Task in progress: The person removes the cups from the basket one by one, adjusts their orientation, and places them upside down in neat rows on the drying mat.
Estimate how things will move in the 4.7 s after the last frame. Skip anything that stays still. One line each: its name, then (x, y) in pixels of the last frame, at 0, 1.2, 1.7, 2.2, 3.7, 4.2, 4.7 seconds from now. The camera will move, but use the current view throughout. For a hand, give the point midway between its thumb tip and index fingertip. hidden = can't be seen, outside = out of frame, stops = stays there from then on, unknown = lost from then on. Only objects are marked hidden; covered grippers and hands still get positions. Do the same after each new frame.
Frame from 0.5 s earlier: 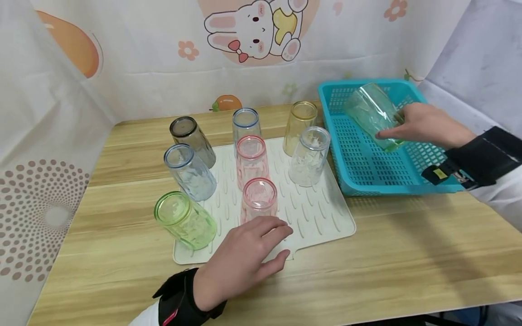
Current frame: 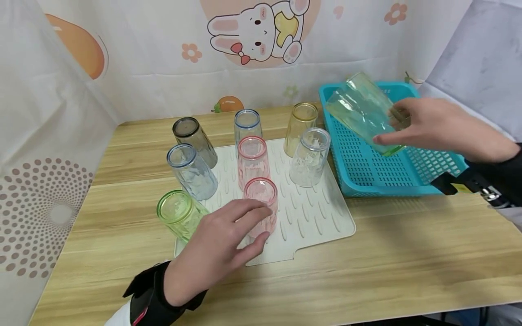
green transparent cup: (366, 113) (287, 166) (270, 174) (267, 168) (253, 163) (284, 151) (327, 156)
left hand: (272, 225) (248, 156) (257, 163) (253, 164) (231, 163) (220, 162) (204, 181)
right hand: (395, 134) (311, 177) (292, 184) (288, 172) (278, 153) (308, 141) (349, 150)

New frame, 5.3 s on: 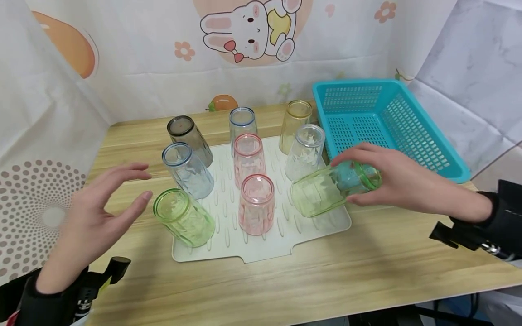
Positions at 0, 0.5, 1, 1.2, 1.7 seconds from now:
green transparent cup: (334, 187) (320, 195) (315, 194) (315, 194) hidden
left hand: (150, 186) (135, 196) (146, 198) (148, 197) unknown
right hand: (346, 184) (330, 194) (323, 194) (321, 194) unknown

